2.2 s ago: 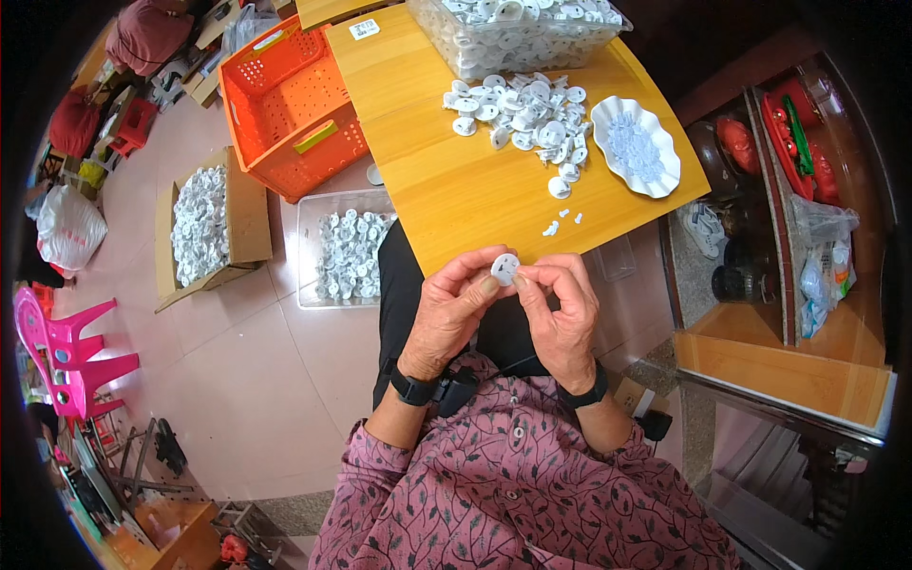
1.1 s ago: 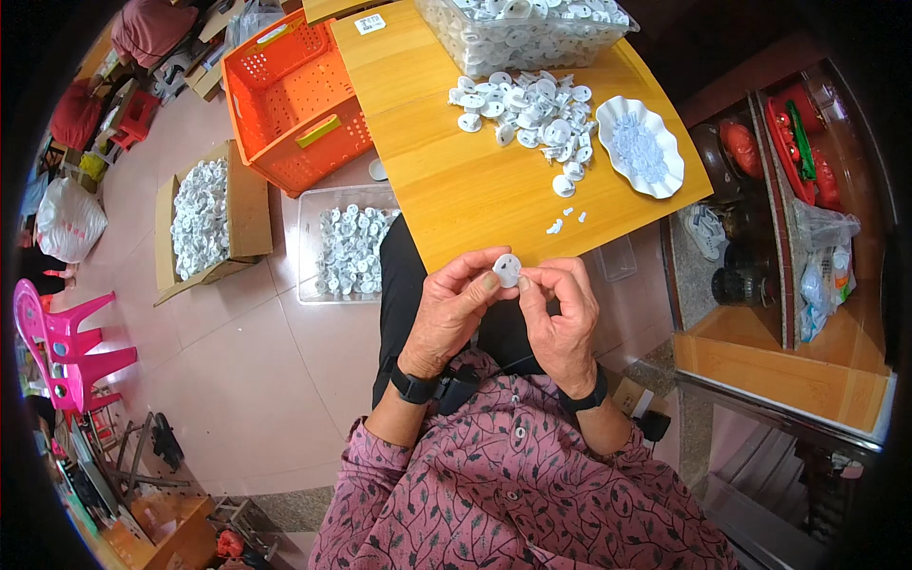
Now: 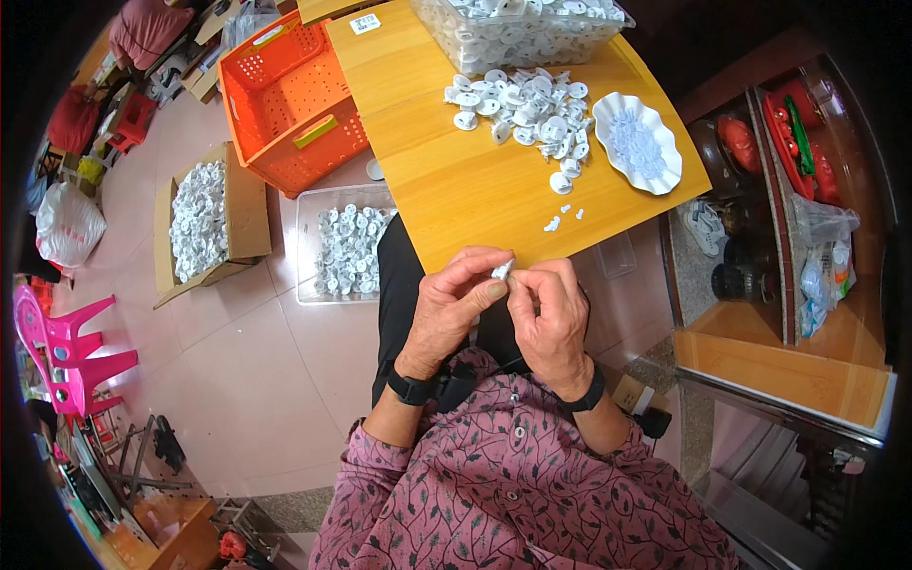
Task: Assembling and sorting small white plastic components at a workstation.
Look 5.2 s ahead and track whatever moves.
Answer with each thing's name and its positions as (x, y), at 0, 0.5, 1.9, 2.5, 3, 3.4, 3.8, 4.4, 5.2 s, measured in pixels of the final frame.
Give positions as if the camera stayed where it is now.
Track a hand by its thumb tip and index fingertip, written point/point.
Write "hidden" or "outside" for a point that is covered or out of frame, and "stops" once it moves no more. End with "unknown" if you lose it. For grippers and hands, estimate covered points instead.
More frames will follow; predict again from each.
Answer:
white plastic disc: (503, 269) (503, 267) (495, 266) (468, 257) hidden hidden hidden hidden hidden
white plastic disc: (560, 182) (560, 182) (560, 182) (560, 182) (560, 182) (554, 182) (521, 200) stops
left hand: (502, 286)/(506, 257) (493, 274)/(501, 251) (488, 274)/(495, 252) (460, 264)/(463, 241) (323, 257)/(324, 250) (365, 242)/(367, 233) (448, 237)/(446, 228) (501, 247)/(503, 237) (511, 251)/(515, 230)
right hand: (515, 283)/(524, 277) (518, 283)/(527, 276) (506, 279)/(514, 279) (505, 277)/(510, 273) (555, 244)/(552, 226) (567, 210)/(563, 175) (561, 222)/(555, 201) (563, 245)/(565, 236) (546, 267)/(546, 239)

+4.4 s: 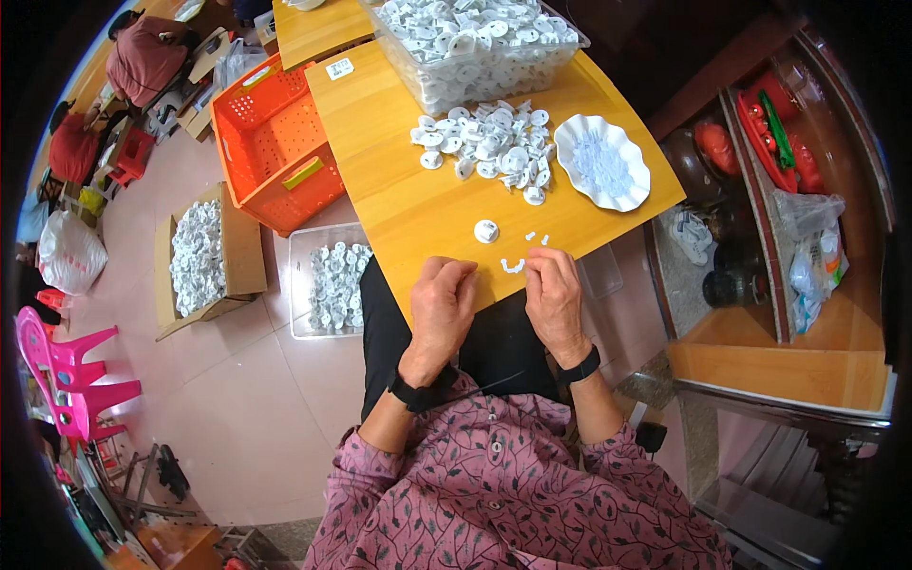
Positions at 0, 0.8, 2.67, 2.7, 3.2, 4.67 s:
white plastic disc: (486, 231) (486, 231) hidden hidden hidden (473, 286)
left hand: (470, 277)/(471, 268) (480, 280)/(483, 260) (489, 288)/(489, 282) (489, 287)/(490, 282) (491, 286)/(497, 277) (458, 297)/(468, 269)
right hand: (531, 271)/(533, 261) (516, 293)/(512, 266) (507, 283)/(495, 268) (506, 285)/(493, 270) (511, 283)/(503, 265) (489, 295)/(490, 287)

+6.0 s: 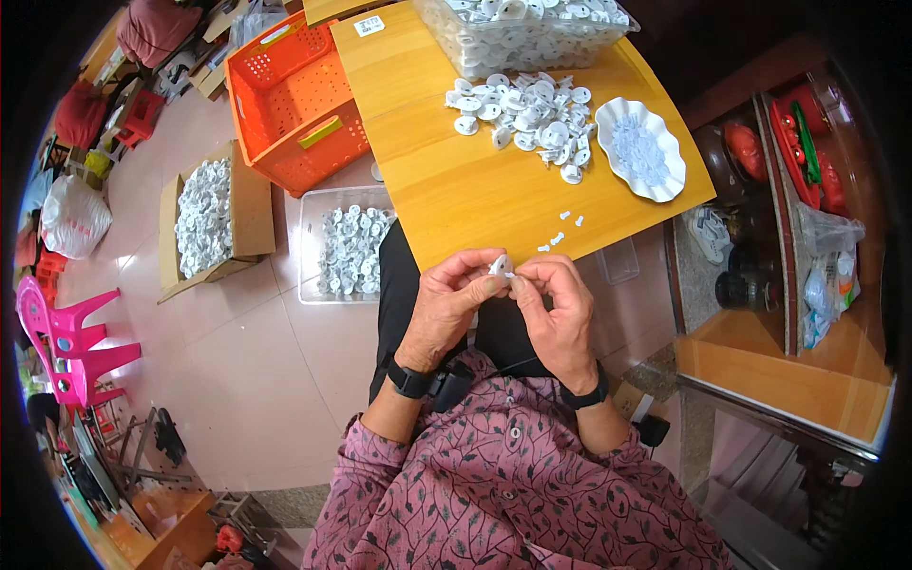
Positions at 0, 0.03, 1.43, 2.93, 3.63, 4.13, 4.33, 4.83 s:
white plastic disc: (502, 268) (501, 268) (420, 250) hidden hidden hidden hidden hidden
white plastic disc: hidden hidden hidden hidden (522, 216) (516, 225) (522, 240) (520, 258)
small white plastic pin: (543, 248) (543, 248) (543, 248) (542, 269) (548, 265) (553, 262) (553, 263) (544, 265)
left hand: (496, 281)/(499, 254) (496, 280)/(499, 254) (413, 255)/(413, 234) (527, 197)/(546, 187) (521, 230)/(518, 203) (516, 233)/(515, 224) (515, 251)/(518, 237) (514, 275)/(514, 240)
right hand: (517, 281)/(524, 275) (517, 281)/(524, 275) (522, 281)/(524, 277) (552, 277)/(550, 268) (554, 270)/(557, 262) (555, 266)/(554, 261) (556, 266)/(556, 259) (547, 271)/(549, 258)

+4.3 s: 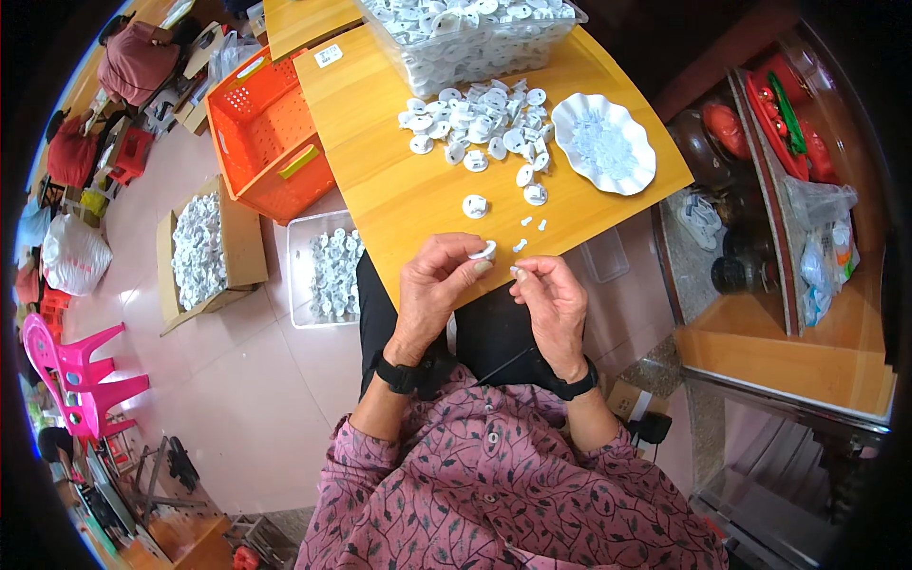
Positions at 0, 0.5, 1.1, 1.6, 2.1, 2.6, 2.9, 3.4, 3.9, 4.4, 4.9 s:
white plastic disc: (484, 251) (483, 269) (481, 278) (482, 278) (482, 282) (481, 284) (481, 286) (478, 293) (475, 289) (470, 290) (376, 270)
small white plastic pin: (514, 271) (502, 274) (495, 277) (494, 278) (492, 280) (489, 281) (489, 283) hidden hidden hidden hidden
left hand: (478, 262)/(481, 248) (478, 286)/(476, 252) (475, 295)/(476, 260) (476, 299)/(474, 261) (480, 304)/(476, 266) (483, 306)/(476, 269) (484, 308)/(476, 271) (483, 314)/(478, 279) (479, 309)/(472, 275) (478, 311)/(472, 278) (379, 278)/(371, 258)
right hand: (520, 273)/(519, 266) (509, 280)/(510, 266) (502, 284)/(506, 266) (503, 286)/(510, 262) unknown

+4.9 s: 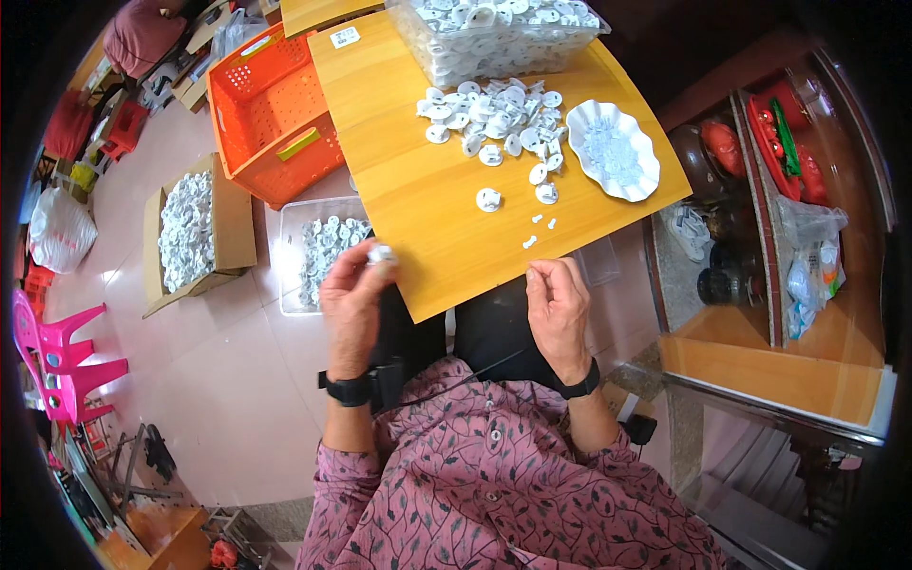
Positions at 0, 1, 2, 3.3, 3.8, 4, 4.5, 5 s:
white plastic disc: (489, 199) (487, 197) (473, 239) (454, 259) (454, 260) (455, 259) (457, 263) (461, 268)
small white plastic pin: (529, 242) (522, 251) (523, 247) hidden (497, 249) (489, 252) (474, 266) (470, 267)
left hand: (384, 266)/(376, 245) (486, 224)/(500, 192) (468, 248)/(468, 228) (435, 262)/(449, 237) (435, 261)/(449, 237) (435, 260)/(450, 239) (436, 262)/(453, 242) (443, 267)/(457, 246)
right hand: (533, 271)/(535, 266) (537, 265)/(532, 243) (530, 254)/(531, 248) (508, 245)/(510, 233) (502, 249)/(501, 244) (499, 253)/(498, 246) (489, 265)/(500, 253) (480, 266)/(492, 254)

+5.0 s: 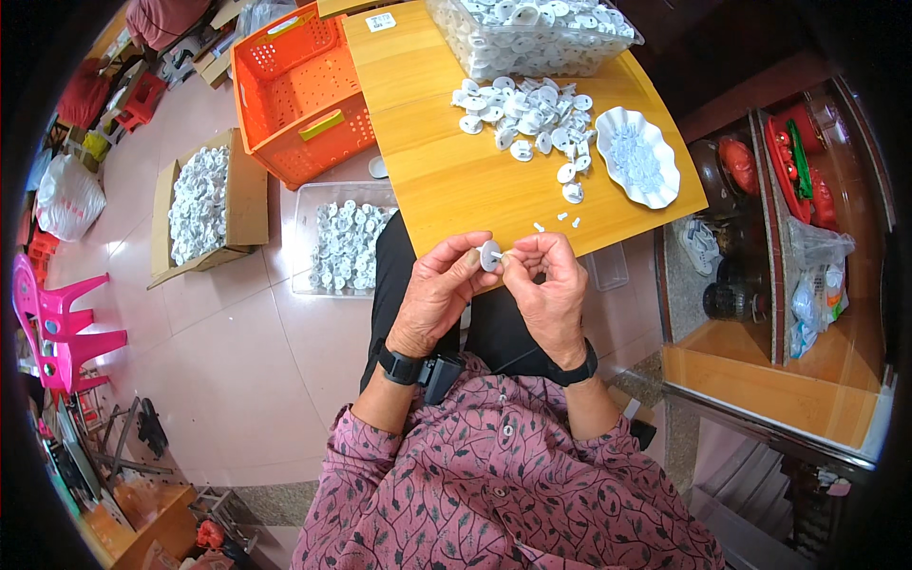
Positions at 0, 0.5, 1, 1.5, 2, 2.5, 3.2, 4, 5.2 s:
left hand: (470, 255)/(485, 235) (474, 258)/(486, 241) (480, 260)/(492, 244) (478, 255)/(487, 240) (479, 256)/(488, 239) (477, 259)/(486, 242) (476, 258)/(486, 244) (488, 264)/(495, 247) (474, 271)/(486, 252)
right hand: (507, 257)/(520, 246) (509, 259)/(518, 249) (509, 259)/(521, 248) (506, 259)/(520, 246) (502, 260)/(517, 247) (501, 256)/(513, 248) (503, 260)/(516, 252) (503, 263)/(524, 261) (524, 271)/(535, 266)

